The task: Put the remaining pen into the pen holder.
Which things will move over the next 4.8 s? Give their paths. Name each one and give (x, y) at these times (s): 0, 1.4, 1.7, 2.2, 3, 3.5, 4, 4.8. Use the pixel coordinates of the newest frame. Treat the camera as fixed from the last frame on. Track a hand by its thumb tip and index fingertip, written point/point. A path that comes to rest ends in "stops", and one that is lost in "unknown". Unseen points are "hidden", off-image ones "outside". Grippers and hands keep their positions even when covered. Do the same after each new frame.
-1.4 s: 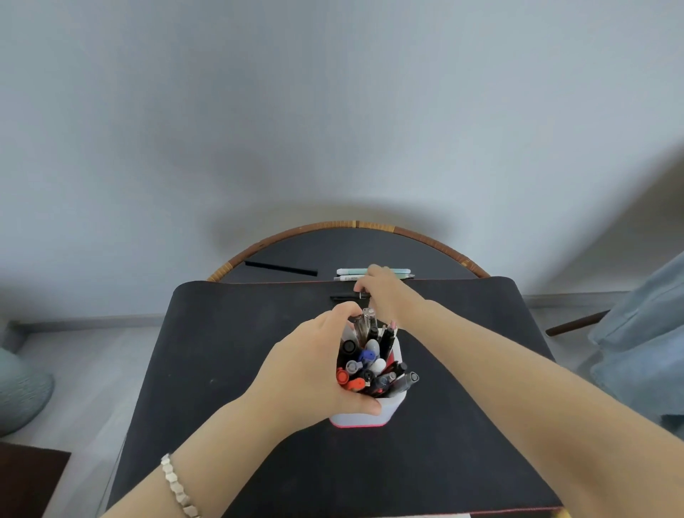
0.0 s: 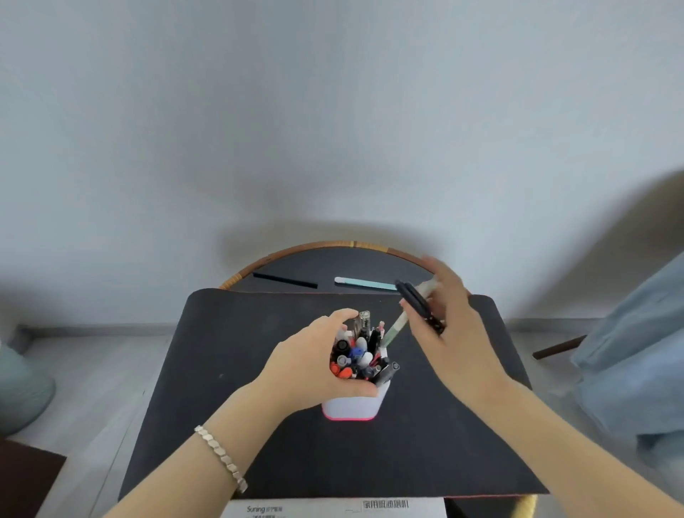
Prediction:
mint green pen: (367, 283) (367, 283) (367, 283) (363, 275) (422, 277) (372, 322) hidden hidden
slim black pen: (285, 280) (285, 280) (285, 280) (285, 280) (299, 251) (276, 313) (330, 312) hidden
left hand: (383, 387)/(367, 313) (377, 384)/(360, 310) (372, 379)/(361, 308) (301, 273)/(304, 261) (298, 254)/(305, 244) (284, 305)/(289, 299) (321, 282)/(328, 259) (369, 407)/(328, 311)
right hand: (403, 309)/(403, 258) (372, 357)/(359, 322) (386, 291)/(377, 274) (371, 287)/(363, 270) (413, 263)/(420, 241) (366, 320)/(353, 288) (381, 359)/(379, 320) (359, 407)/(364, 328)

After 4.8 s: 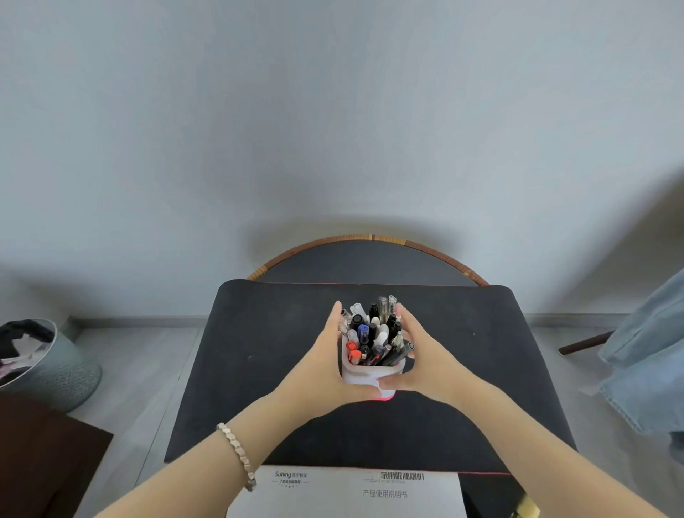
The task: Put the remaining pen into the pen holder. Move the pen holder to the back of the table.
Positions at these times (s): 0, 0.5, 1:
white pen holder with pink base: (372, 362) (327, 314) (306, 310)
left hand: (385, 384)/(346, 297) (332, 328)/(320, 267) (306, 304)/(269, 238)
right hand: (376, 385)/(381, 313) (390, 348)/(383, 310) (398, 352)/(388, 339)

